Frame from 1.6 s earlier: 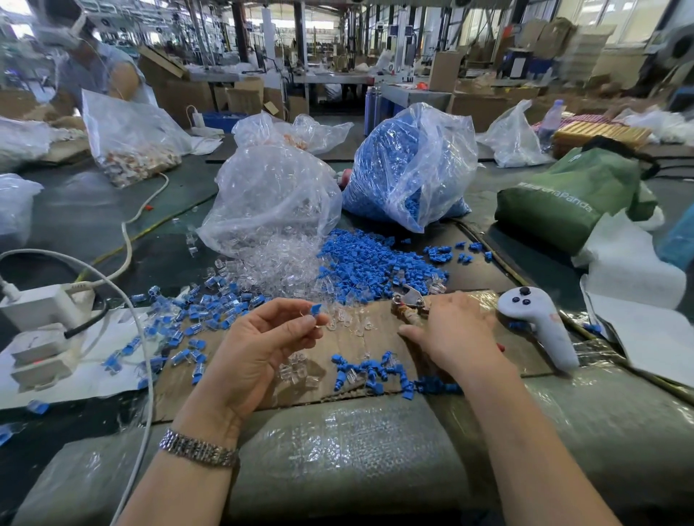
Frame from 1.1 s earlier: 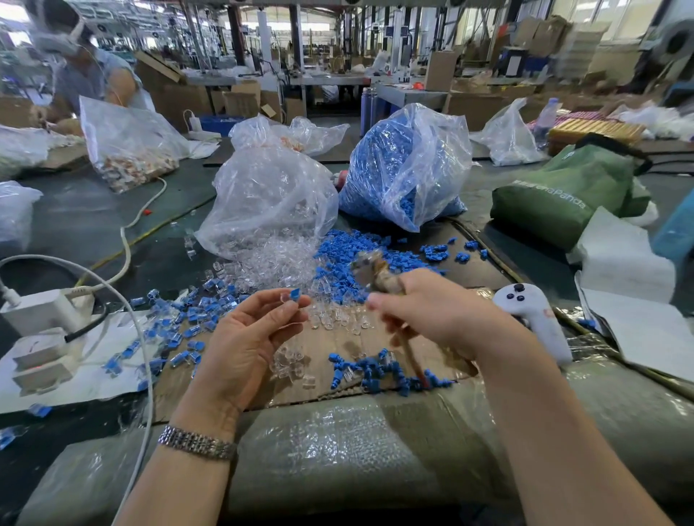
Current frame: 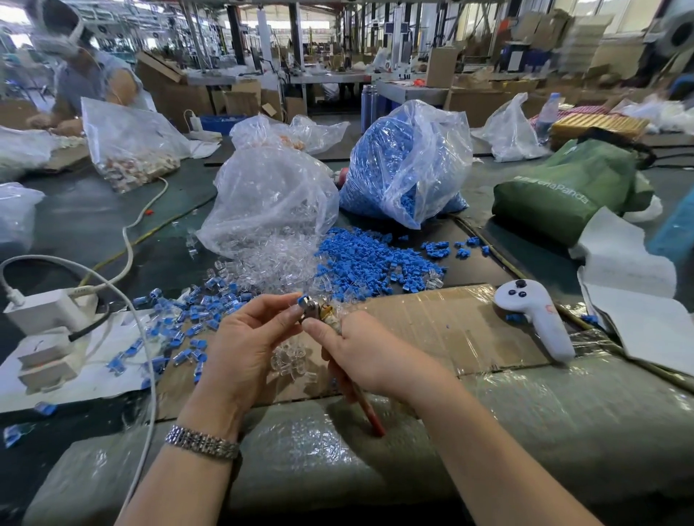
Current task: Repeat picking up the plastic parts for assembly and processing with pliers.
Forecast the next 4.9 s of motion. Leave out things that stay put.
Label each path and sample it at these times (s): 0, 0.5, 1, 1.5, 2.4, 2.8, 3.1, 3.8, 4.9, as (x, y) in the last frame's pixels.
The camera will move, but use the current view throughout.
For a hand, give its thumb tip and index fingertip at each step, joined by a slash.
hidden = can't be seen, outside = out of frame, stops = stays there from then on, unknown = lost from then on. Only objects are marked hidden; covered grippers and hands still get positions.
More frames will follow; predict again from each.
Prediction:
red-handled pliers: (331, 323) (378, 284) (433, 313) (434, 310) (434, 310) (434, 310) (434, 310) (434, 310) (406, 289)
blue and clear plastic piece: (301, 303) (278, 291) hidden hidden hidden hidden hidden hidden hidden
small blue plastic part: hidden hidden hidden hidden (354, 312) (347, 306) (330, 290) (319, 301) (306, 290)
small clear plastic shell: hidden hidden hidden hidden hidden (317, 314) (318, 309) (312, 299) (302, 296)
left hand: (300, 315)/(301, 301) (277, 304)/(278, 289) (240, 315)/(242, 296) (299, 337)/(305, 325) (321, 326)/(326, 313) (319, 317)/(319, 315) (313, 316)/(309, 303) (310, 314)/(320, 302) (298, 306)/(307, 292)
right hand: (298, 320)/(324, 363) (358, 300)/(378, 312) (374, 310)/(395, 294) (340, 334)/(343, 330) (356, 303)/(355, 309) (351, 303)/(349, 306) (334, 290)/(332, 290) (327, 297)/(323, 299) (412, 299)/(421, 313)

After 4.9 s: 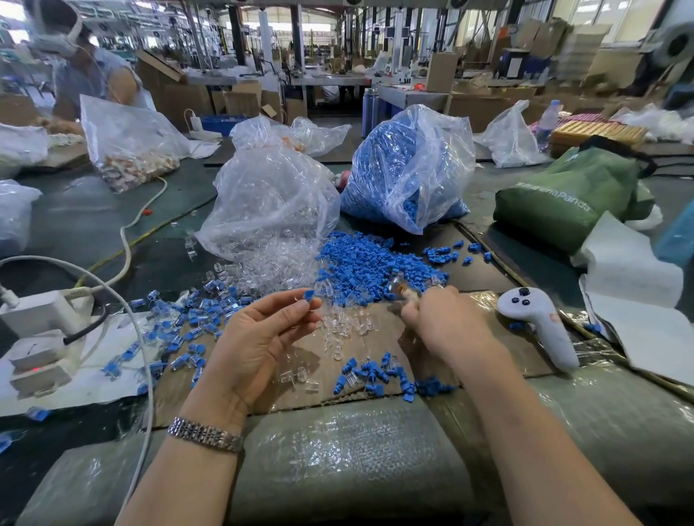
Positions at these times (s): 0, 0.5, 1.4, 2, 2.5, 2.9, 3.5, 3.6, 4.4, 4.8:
red-handled pliers: (410, 295) (331, 323) (334, 327) (405, 312) (457, 332) stops
small blue plastic part: (309, 295) (295, 289) (305, 298) hidden hidden hidden hidden hidden hidden hidden
small clear plastic shell: (305, 300) (288, 293) (300, 304) hidden hidden hidden hidden hidden hidden hidden
small blue plastic part: hidden hidden hidden hidden hidden hidden (331, 319) (332, 320) (321, 314) (332, 302)
small clear plastic shell: hidden hidden hidden hidden hidden (319, 324) (325, 324) (326, 325) (316, 310) (320, 311)
left hand: (301, 311)/(310, 297) (292, 305)/(298, 289) (301, 309)/(307, 294) (312, 323)/(313, 320) (335, 347)/(338, 331) (315, 330)/(320, 322) (322, 330)/(330, 315) (322, 330)/(330, 318) (315, 312)/(323, 302) (326, 316)/(330, 307)
right hand: (415, 305)/(424, 319) (329, 338)/(336, 351) (308, 328)/(332, 357) (391, 320)/(422, 319) (387, 361)/(378, 356) (372, 334)/(375, 342) (337, 313)/(336, 320) (338, 315)/(337, 322) (323, 308)/(327, 312) (338, 296)/(337, 300)

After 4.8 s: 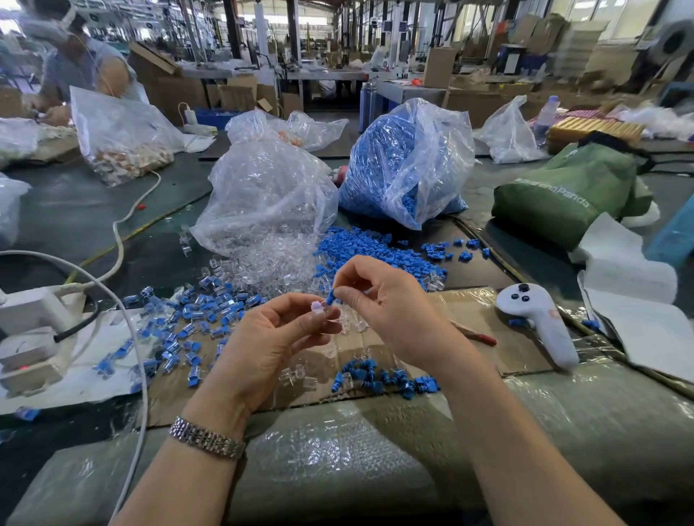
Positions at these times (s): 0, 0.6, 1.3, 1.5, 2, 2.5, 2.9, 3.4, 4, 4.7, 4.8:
red-handled pliers: (464, 331) (464, 331) (464, 331) (464, 331) (406, 302) (336, 316) (338, 321) (345, 306) (408, 303) (469, 334) (469, 334)
small blue plastic part: (331, 298) (327, 309) (328, 310) (329, 302) (318, 296) (297, 284) (307, 293) hidden hidden hidden hidden
small clear plastic shell: (318, 307) (323, 312) (325, 313) (326, 307) (310, 300) (289, 288) (299, 295) (285, 291) hidden hidden hidden
left hand: (324, 312)/(328, 303) (323, 320)/(330, 305) (327, 319)/(333, 304) (322, 316)/(330, 302) (311, 308)/(320, 295) (294, 297)/(297, 282) (305, 305)/(307, 291) (293, 301)/(289, 291) (338, 346)/(340, 329) (327, 329)/(326, 322) (324, 326)/(324, 317)
right hand: (336, 292)/(335, 296) (332, 306)/(332, 306) (337, 304)/(334, 308) (334, 301)/(331, 295) (411, 311)/(427, 320) (336, 336)/(343, 350) (324, 331)/(340, 351) (327, 323)/(354, 343) (394, 317)/(418, 296) (363, 357)/(365, 349) (361, 345)/(365, 338)

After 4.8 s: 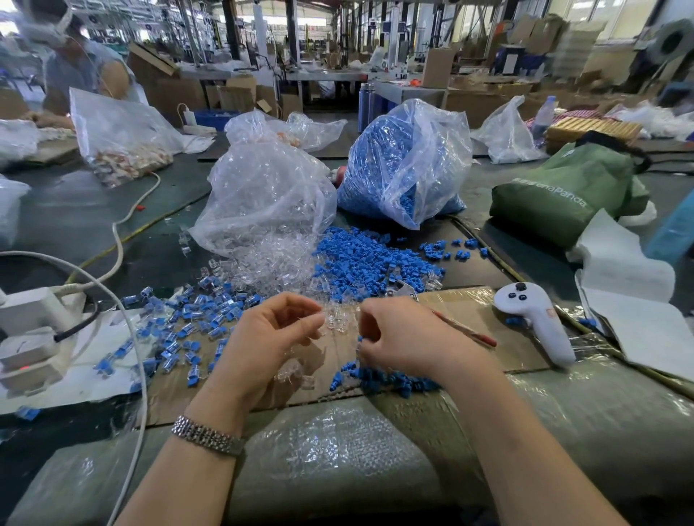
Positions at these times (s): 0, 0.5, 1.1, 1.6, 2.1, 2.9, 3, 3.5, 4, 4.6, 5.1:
red-handled pliers: (447, 321) (447, 321) (447, 321) (447, 321) (408, 303) (333, 322) (331, 319) (333, 321) (369, 296) (400, 303) (454, 328)
small blue plastic part: (360, 339) (325, 302) (327, 310) (325, 309) (325, 303) (299, 284) (301, 286) (309, 295) (261, 291) hidden hidden
small clear plastic shell: (323, 312) (317, 304) (322, 313) (318, 306) (319, 308) (294, 289) (295, 291) (304, 299) (260, 296) hidden hidden
left hand: (322, 325)/(322, 316) (311, 305)/(323, 306) (319, 311)/(337, 313) (320, 317)/(332, 306) (316, 312)/(326, 300) (298, 295)/(302, 283) (298, 296)/(302, 283) (307, 306)/(312, 294) (262, 299)/(257, 292) (328, 327)/(327, 317) (316, 321)/(315, 313)
right hand: (358, 344)/(363, 337) (331, 305)/(330, 299) (332, 308)/(330, 305) (331, 308)/(330, 307) (396, 312)/(420, 293) (333, 342)/(342, 356) (329, 340)/(339, 358) (320, 333)/(337, 358) (357, 315)/(382, 327) (388, 313)/(397, 294) (350, 357)/(343, 356)

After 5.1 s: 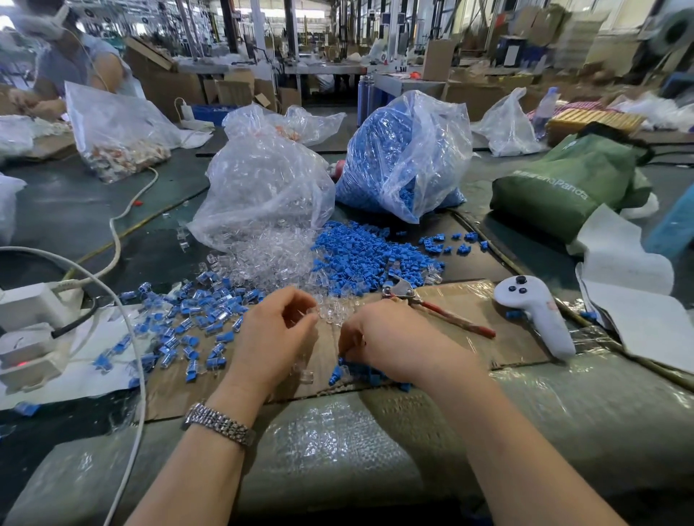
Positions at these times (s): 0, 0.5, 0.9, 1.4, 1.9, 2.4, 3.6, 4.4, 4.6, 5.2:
red-handled pliers: (429, 308) (429, 308) (429, 308) (429, 308) (429, 308) (429, 308) (328, 312) (337, 315) (332, 314) (403, 293)
small blue plastic part: (342, 359) (338, 299) (320, 294) (321, 300) (327, 299) (325, 302) (294, 276) (310, 288) hidden hidden
small clear plastic shell: (314, 311) (314, 296) (323, 305) (315, 296) (319, 298) (322, 307) (289, 282) (305, 295) hidden hidden
left hand: (315, 315)/(314, 307) (303, 298)/(313, 289) (315, 314)/(313, 300) (321, 310)/(328, 299) (323, 308)/(329, 295) (321, 314)/(328, 297) (290, 293)/(296, 278) (305, 303)/(312, 289) (302, 300)/(311, 284) (252, 297)/(251, 278)
right hand: (349, 351)/(342, 350) (340, 301)/(345, 300) (329, 292)/(327, 292) (327, 295)/(323, 296) (335, 302)/(333, 295) (334, 303)/(330, 301) (325, 334)/(330, 346) (327, 329)/(337, 348) (316, 322)/(330, 351) (392, 303)/(419, 307)

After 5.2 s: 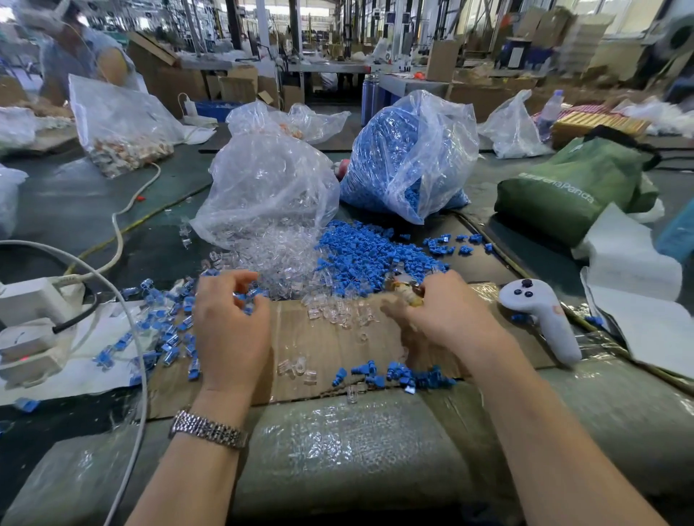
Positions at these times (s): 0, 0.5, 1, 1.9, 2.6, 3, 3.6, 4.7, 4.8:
red-handled pliers: (409, 295) (437, 315) (437, 315) (437, 315) (437, 315) (437, 315) (411, 295) (328, 318) (328, 319)
small blue plastic part: hidden hidden hidden (338, 291) (315, 304) (315, 307) (303, 291) (295, 290) (296, 292)
small clear plastic shell: hidden hidden hidden (324, 302) (312, 307) (312, 310) (299, 297) (291, 297) (291, 298)
left hand: (256, 296)/(256, 277) (313, 325)/(315, 322) (282, 366)/(282, 355) (313, 309)/(319, 294) (310, 316)/(313, 299) (313, 322)/(314, 304) (295, 308)/(300, 290) stops
right hand: (397, 305)/(424, 309) (377, 363)/(371, 355) (360, 347)/(362, 349) (344, 294)/(342, 290) (319, 302)/(319, 303) (319, 306)/(318, 307) (411, 308)/(430, 319) (312, 330)/(329, 362) (311, 329)/(330, 365)

